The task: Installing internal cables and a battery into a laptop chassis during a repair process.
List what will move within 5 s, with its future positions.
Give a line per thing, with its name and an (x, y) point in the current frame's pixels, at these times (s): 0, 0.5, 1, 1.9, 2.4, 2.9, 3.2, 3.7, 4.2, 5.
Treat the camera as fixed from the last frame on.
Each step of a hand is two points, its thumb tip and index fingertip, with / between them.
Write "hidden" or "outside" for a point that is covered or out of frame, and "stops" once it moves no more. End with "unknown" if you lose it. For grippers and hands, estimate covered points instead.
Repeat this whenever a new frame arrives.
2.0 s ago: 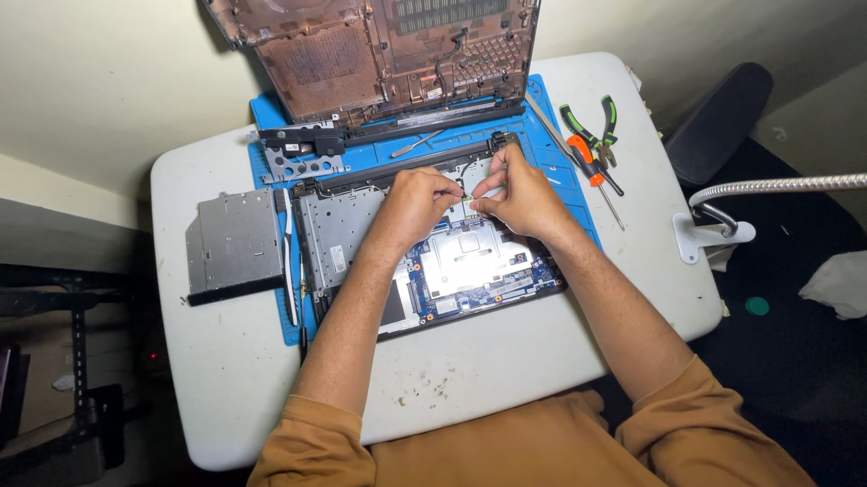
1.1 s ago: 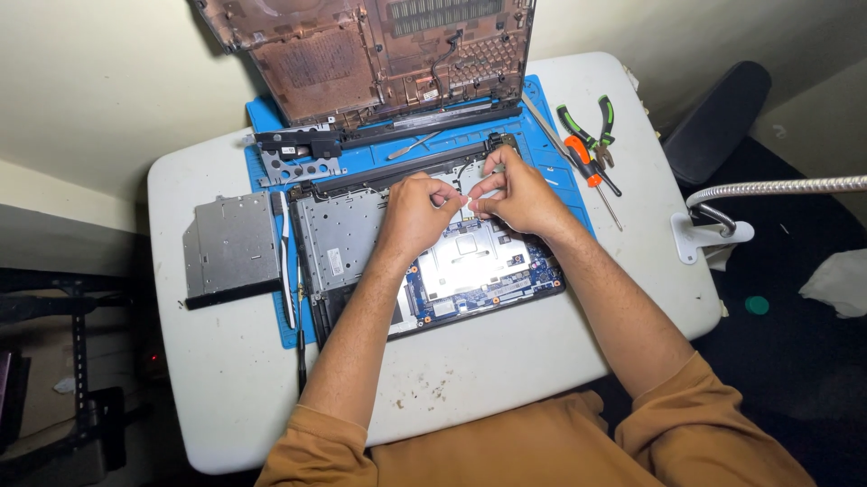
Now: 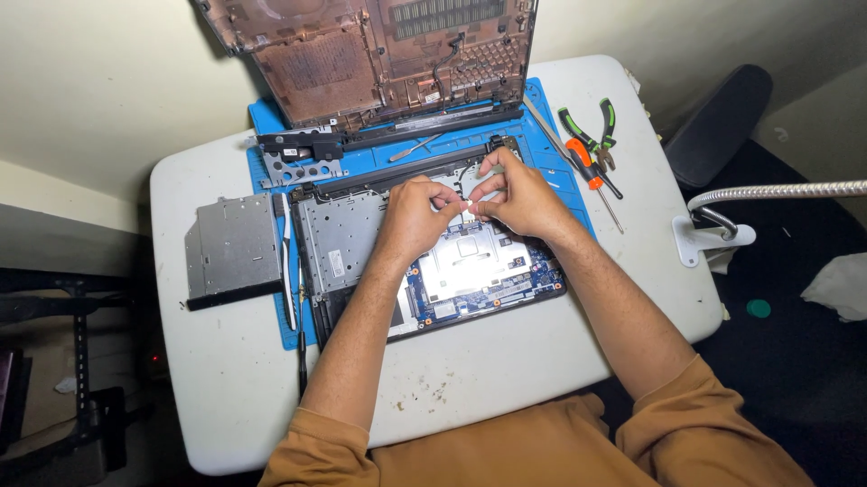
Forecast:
right hand: (479, 213)/(481, 175) (477, 212)/(480, 174) (479, 211)/(480, 171) (480, 213)/(479, 174) (479, 214)/(479, 174) (479, 220)/(474, 187) (475, 226)/(474, 200) (472, 228)/(474, 220) (473, 235)/(468, 226) (475, 244)/(472, 223)

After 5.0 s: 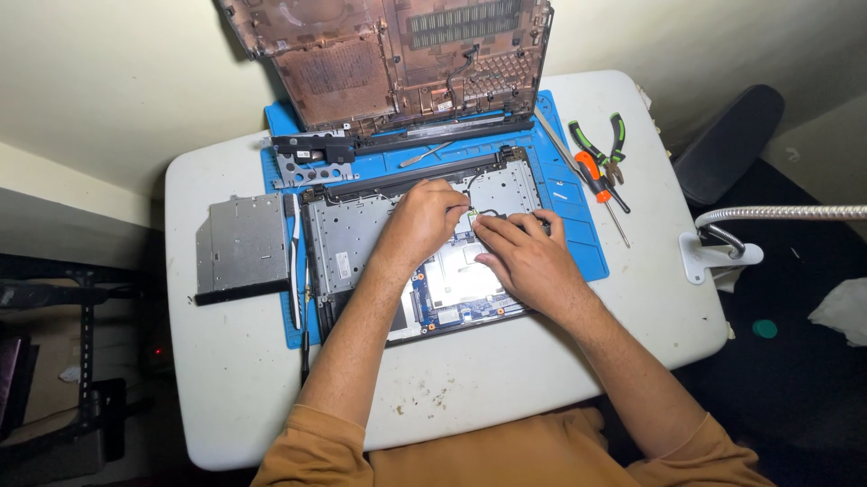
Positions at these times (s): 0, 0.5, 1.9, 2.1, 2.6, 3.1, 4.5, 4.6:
black precision screwdriver with blue cap: (305, 333) (305, 333) (305, 333) (305, 333) (305, 333) (287, 342) (428, 314) (428, 314)
left hand: (461, 207)/(469, 203) (424, 213)/(427, 198) (473, 209)/(473, 198) (472, 209)/(475, 195) (474, 219)/(474, 202) (323, 374)/(295, 364) (433, 352)/(435, 324) (434, 352)/(433, 321)
right hand: (479, 252)/(477, 231) (476, 257)/(474, 230) (478, 260)/(479, 231) (478, 262)/(477, 230) (475, 266)/(473, 229) (471, 269)/(471, 228) (462, 285)/(471, 268) (462, 283)/(472, 268)

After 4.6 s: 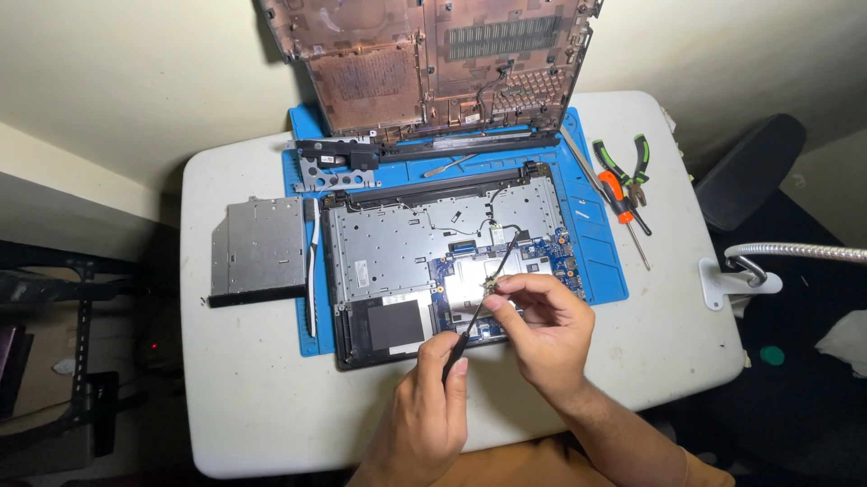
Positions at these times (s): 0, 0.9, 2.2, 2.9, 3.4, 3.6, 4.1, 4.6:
black precision screwdriver with blue cap: (466, 334) (450, 315) (411, 336) (421, 236) (478, 197) (483, 194) stops
left hand: (459, 369)/(458, 337) (445, 350)/(441, 326) (400, 344)/(405, 331) (376, 232)/(378, 235) (476, 173)/(469, 181) (483, 171)/(474, 178) stops
right hand: (490, 300)/(501, 286) (492, 290)/(491, 288) (509, 297)/(532, 283) (489, 288)/(500, 242) (483, 286)/(495, 244) stops

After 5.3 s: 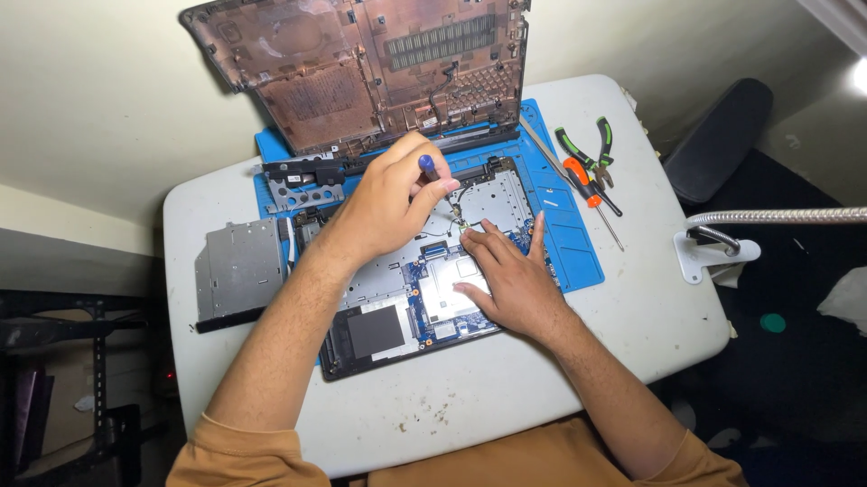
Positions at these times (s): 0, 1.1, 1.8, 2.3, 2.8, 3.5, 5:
black precision screwdriver with blue cap: (446, 195) (386, 268) (395, 296) (404, 306) (402, 308) (422, 308) (374, 336)
left hand: (453, 176)/(447, 178) (323, 275)/(333, 280) (334, 317)/(331, 304) (346, 333)/(325, 331) (351, 343)/(330, 337) (372, 341)/(354, 334) (310, 369)/(291, 367)
right hand: (454, 284)/(463, 242) (496, 256)/(499, 242) (518, 266)/(518, 260) (521, 261)/(519, 258) (521, 281)/(527, 275) (476, 287)/(482, 262) (493, 294)/(531, 284)

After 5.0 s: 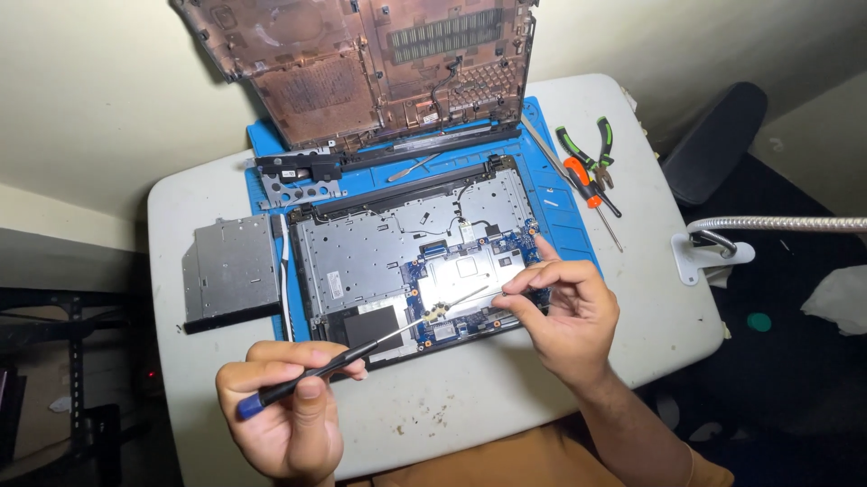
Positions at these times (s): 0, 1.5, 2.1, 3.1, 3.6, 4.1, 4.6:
black precision screwdriver with blue cap: (377, 342) (388, 321) (382, 216) (437, 191) (440, 189) (441, 188) (425, 189)
left hand: (311, 378)/(290, 375) (332, 346)/(312, 341) (348, 207)/(341, 207) (431, 166)/(423, 166) (437, 162)/(426, 163) (441, 165)/(433, 167) (409, 163)/(402, 164)
right hand: (497, 297)/(537, 288) (487, 291)/(527, 275) (459, 282)/(464, 238) stops

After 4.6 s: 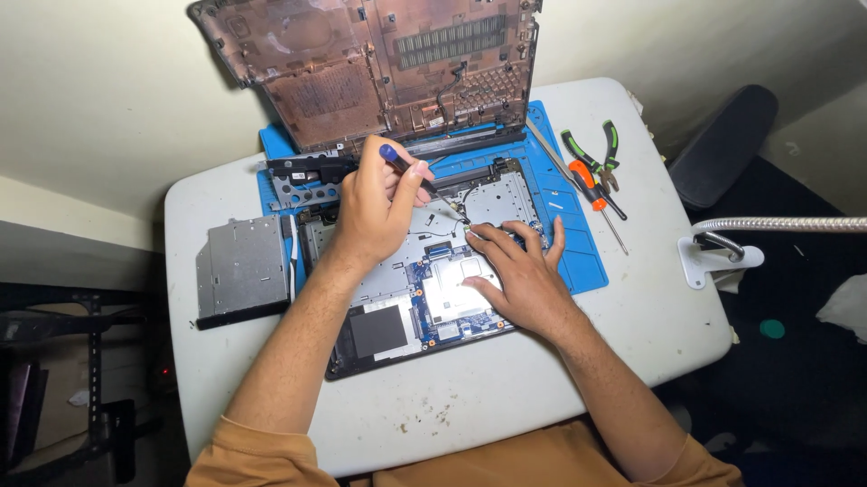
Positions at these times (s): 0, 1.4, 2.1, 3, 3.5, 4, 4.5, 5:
black precision screwdriver with blue cap: (432, 189) (422, 196) (420, 197) (422, 197) (428, 196) (418, 195) (399, 245) (386, 267)
left hand: (417, 164)/(410, 165) (397, 170)/(394, 170) (392, 170)/(390, 170) (396, 170)/(392, 169) (411, 173)/(407, 171) (395, 174)/(389, 171) (339, 239)/(337, 233) (314, 274)/(313, 267)
right hand: (467, 278)/(470, 243) (466, 278)/(470, 243) (467, 279)/(471, 244) (466, 279)/(469, 241) (464, 280)/(468, 242) (467, 280)/(470, 241) (488, 251)/(495, 226) (510, 248)/(507, 250)

